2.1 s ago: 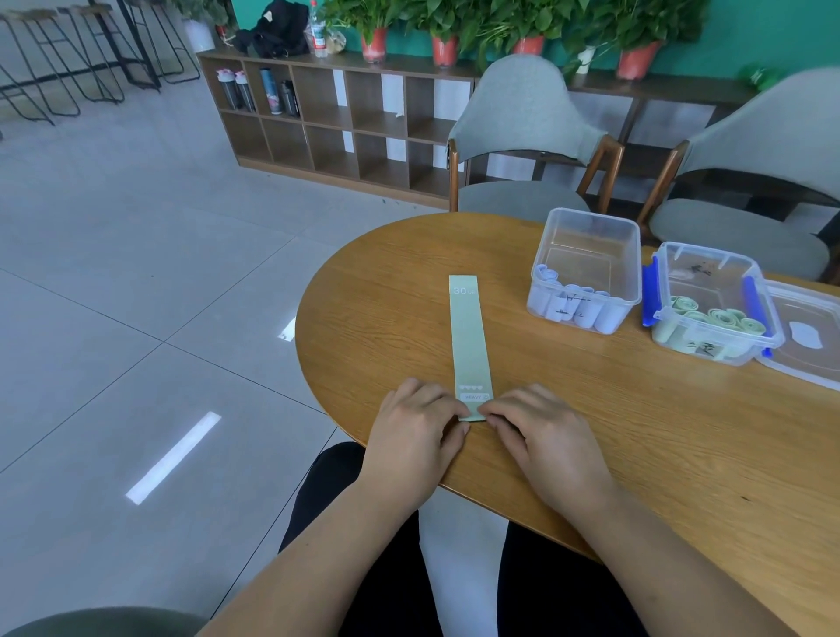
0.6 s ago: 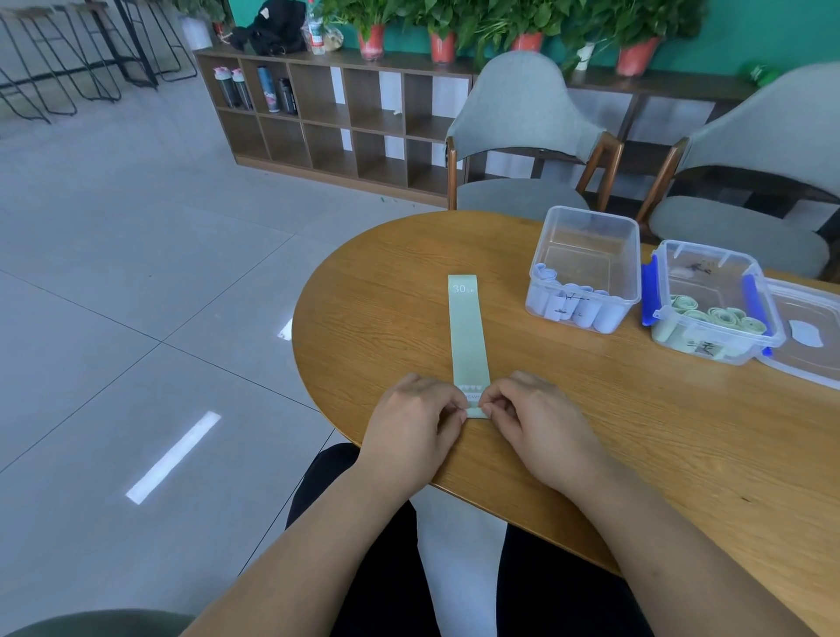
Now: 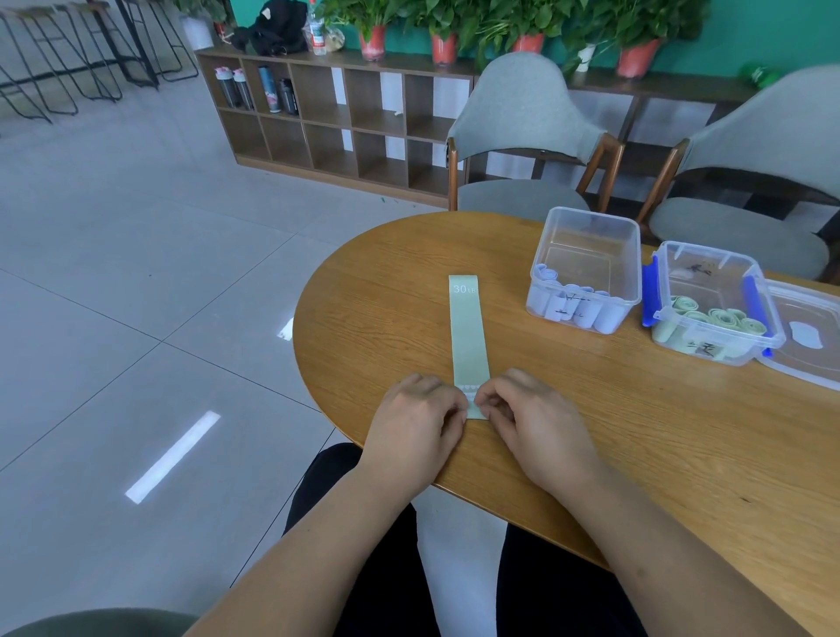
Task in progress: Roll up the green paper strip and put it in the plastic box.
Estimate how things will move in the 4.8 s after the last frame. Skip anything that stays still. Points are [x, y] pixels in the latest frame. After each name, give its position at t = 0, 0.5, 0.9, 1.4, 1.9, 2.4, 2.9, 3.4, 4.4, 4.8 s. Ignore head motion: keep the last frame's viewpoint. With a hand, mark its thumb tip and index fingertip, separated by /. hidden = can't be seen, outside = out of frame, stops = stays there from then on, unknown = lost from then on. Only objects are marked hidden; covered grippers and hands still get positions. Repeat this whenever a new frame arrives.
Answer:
left hand: [461, 410]/[464, 408] [464, 409]/[463, 412] [460, 404]/[463, 407] [457, 404]/[461, 402] [458, 399]/[461, 397] [458, 392]/[462, 391] [454, 389]/[460, 382] [454, 385]/[458, 375] [454, 379]/[459, 367] [456, 389]/[458, 380]
right hand: [487, 411]/[481, 406] [490, 417]/[487, 413] [489, 403]/[481, 402] [490, 410]/[489, 407] [491, 399]/[491, 401] [490, 396]/[487, 390] [492, 395]/[485, 378] [490, 378]/[486, 374] [490, 378]/[486, 362] [491, 386]/[487, 371]

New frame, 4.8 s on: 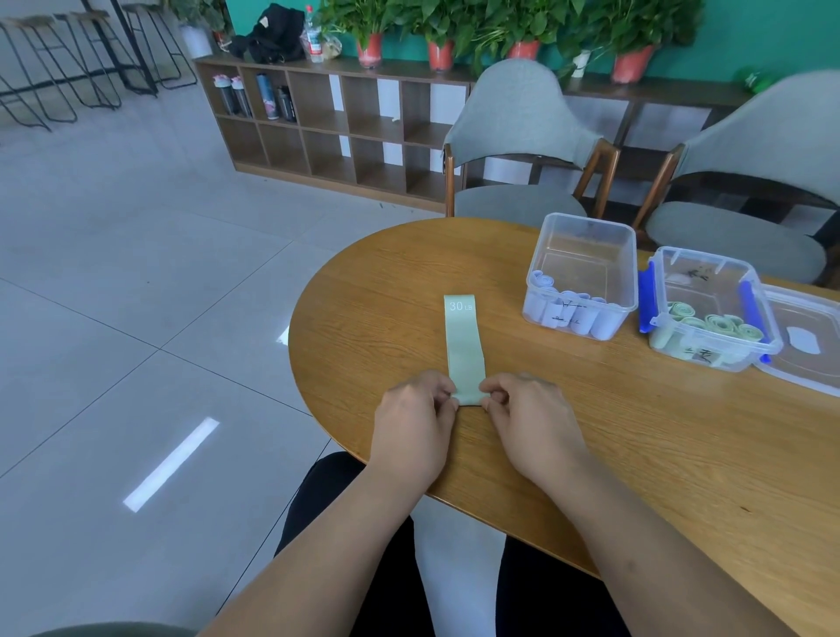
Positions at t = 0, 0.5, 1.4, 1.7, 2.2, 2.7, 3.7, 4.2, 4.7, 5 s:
left hand: [452, 397]/[454, 388] [449, 391]/[453, 378] [453, 385]/[457, 374] [454, 384]/[454, 373] [457, 392]/[456, 382] [448, 386]/[451, 374] stops
right hand: [488, 394]/[483, 379] [486, 390]/[485, 373] [484, 382]/[484, 369] [488, 386]/[486, 369] [489, 385]/[486, 382] [484, 379]/[487, 373] [488, 387]/[486, 376] [487, 373]/[488, 367] stops

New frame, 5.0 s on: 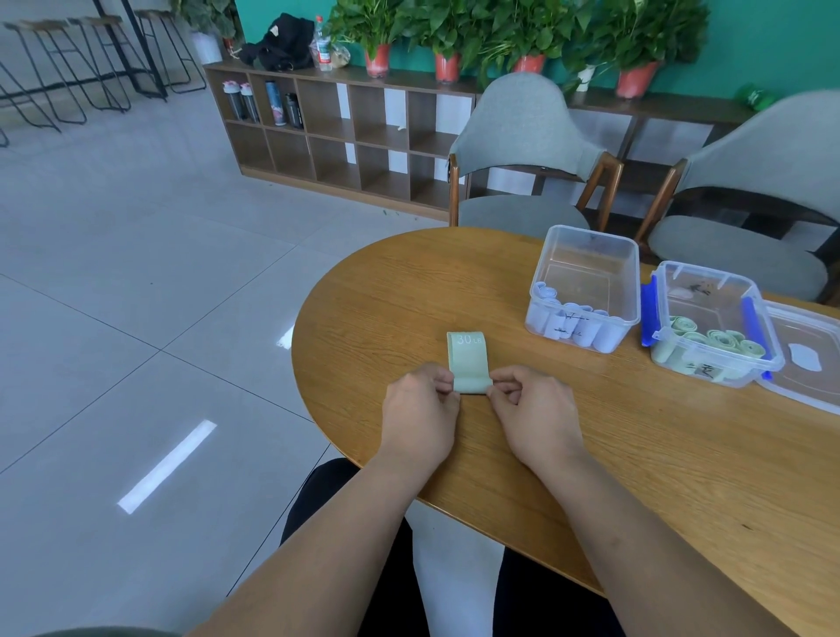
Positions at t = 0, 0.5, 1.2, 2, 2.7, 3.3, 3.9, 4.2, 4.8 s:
left hand: [452, 392]/[454, 379] [453, 387]/[452, 378] [448, 389]/[458, 380] [448, 370]/[447, 369] [455, 386]/[449, 377] [446, 379]/[443, 374] [444, 368]/[442, 366] [444, 365]/[441, 361] [450, 359]/[450, 348]
right hand: [492, 387]/[490, 376] [492, 380]/[493, 380] [489, 389]/[487, 378] [486, 384]/[485, 368] [486, 389]/[485, 374] [486, 377]/[485, 370] [476, 370]/[480, 362] [480, 374]/[482, 361] [477, 357]/[475, 352]

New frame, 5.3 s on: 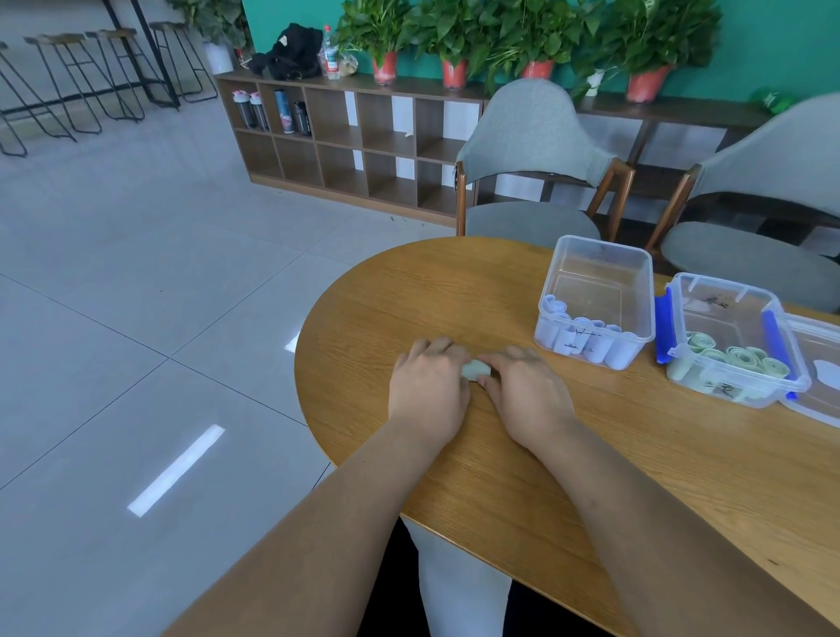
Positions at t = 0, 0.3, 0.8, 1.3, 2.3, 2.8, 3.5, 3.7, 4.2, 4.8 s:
green paper strip: [474, 370] [474, 365] [488, 357] [579, 395] [757, 429] [763, 374] [765, 319] [751, 318] [739, 336] [737, 329]
left hand: [457, 377]/[464, 361] [451, 371]/[462, 356] [482, 368]/[485, 351] [578, 395]/[578, 385] [738, 437]/[737, 419] [757, 385]/[744, 369] [731, 337]/[739, 302] [733, 350]/[728, 314] [737, 364]/[714, 325] [736, 367]/[712, 328]
right hand: [482, 373]/[478, 353] [486, 377]/[477, 348] [493, 354]/[495, 353] [583, 362]/[624, 405] [754, 435]/[737, 397] [756, 373]/[750, 352] [763, 311]/[757, 297] [749, 314]/[745, 299] [731, 330]/[728, 320] [719, 330]/[726, 319]

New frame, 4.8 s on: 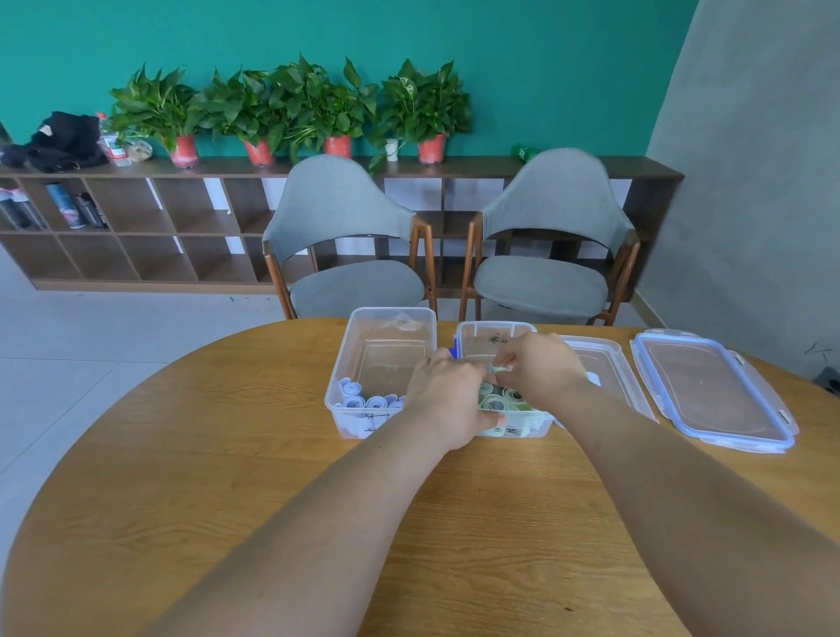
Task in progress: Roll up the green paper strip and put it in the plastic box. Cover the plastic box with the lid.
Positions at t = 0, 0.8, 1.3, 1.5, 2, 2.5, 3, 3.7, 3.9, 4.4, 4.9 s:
left hand: [505, 413]/[483, 377] [505, 411]/[481, 378] [505, 412]/[483, 378] [504, 412]/[482, 379] [504, 411]/[481, 376] [503, 413]/[482, 378] [504, 414]/[478, 388] [503, 410]/[484, 373] [500, 411]/[486, 370] [554, 479]/[533, 417] [636, 508]/[613, 452]
right hand: [492, 375]/[497, 362] [502, 373]/[517, 374] [490, 378]/[506, 366] [496, 376]/[510, 367] [498, 378]/[504, 372] [514, 374]/[505, 377] [510, 371]/[500, 366] [533, 370]/[504, 353] [535, 369]/[505, 353] [586, 422]/[549, 406] [667, 475]/[632, 438]

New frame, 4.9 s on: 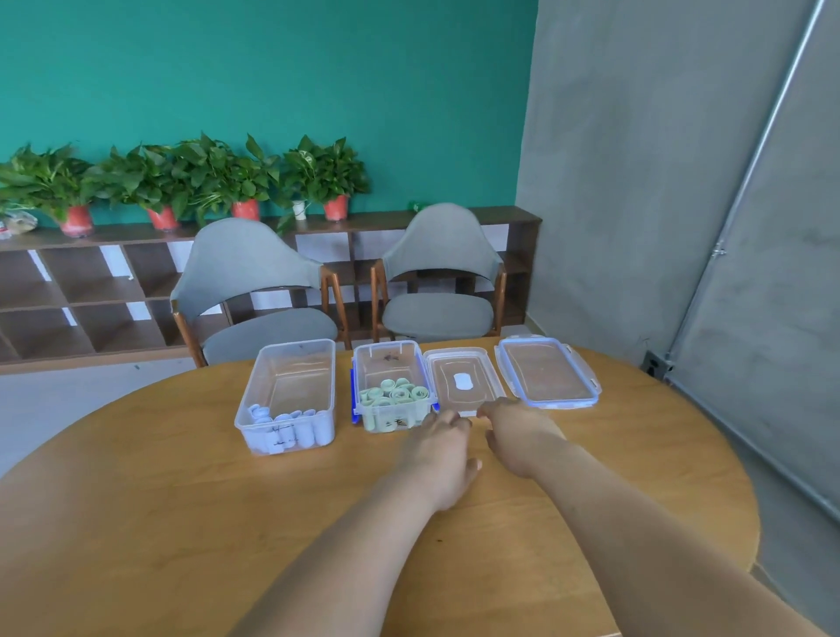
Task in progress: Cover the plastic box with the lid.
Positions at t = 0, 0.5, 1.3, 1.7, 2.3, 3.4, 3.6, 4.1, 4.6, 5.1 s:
clear plastic box with blue latches: [392, 386] [392, 386] [392, 386] [392, 386] [392, 386] [391, 386] [392, 386] [412, 390] stops
small clear lid with sticker: [463, 381] [465, 379] [478, 394] [470, 379] [396, 344] [389, 367] [390, 368] [410, 373] stops
left hand: [477, 454]/[464, 421] [455, 452]/[463, 428] [480, 434]/[463, 388] [463, 399]/[442, 408] [374, 365]/[353, 354] [374, 393]/[362, 381] [374, 392]/[358, 369] [388, 393]/[385, 378] [378, 385]/[358, 379] [386, 383]/[377, 393]
right hand: [502, 430]/[481, 411] [488, 429]/[468, 415] [502, 411]/[500, 413] [486, 358]/[479, 358] [435, 351]/[445, 343] [425, 374]/[430, 363] [427, 373]/[420, 353] [448, 377]/[440, 364] stops

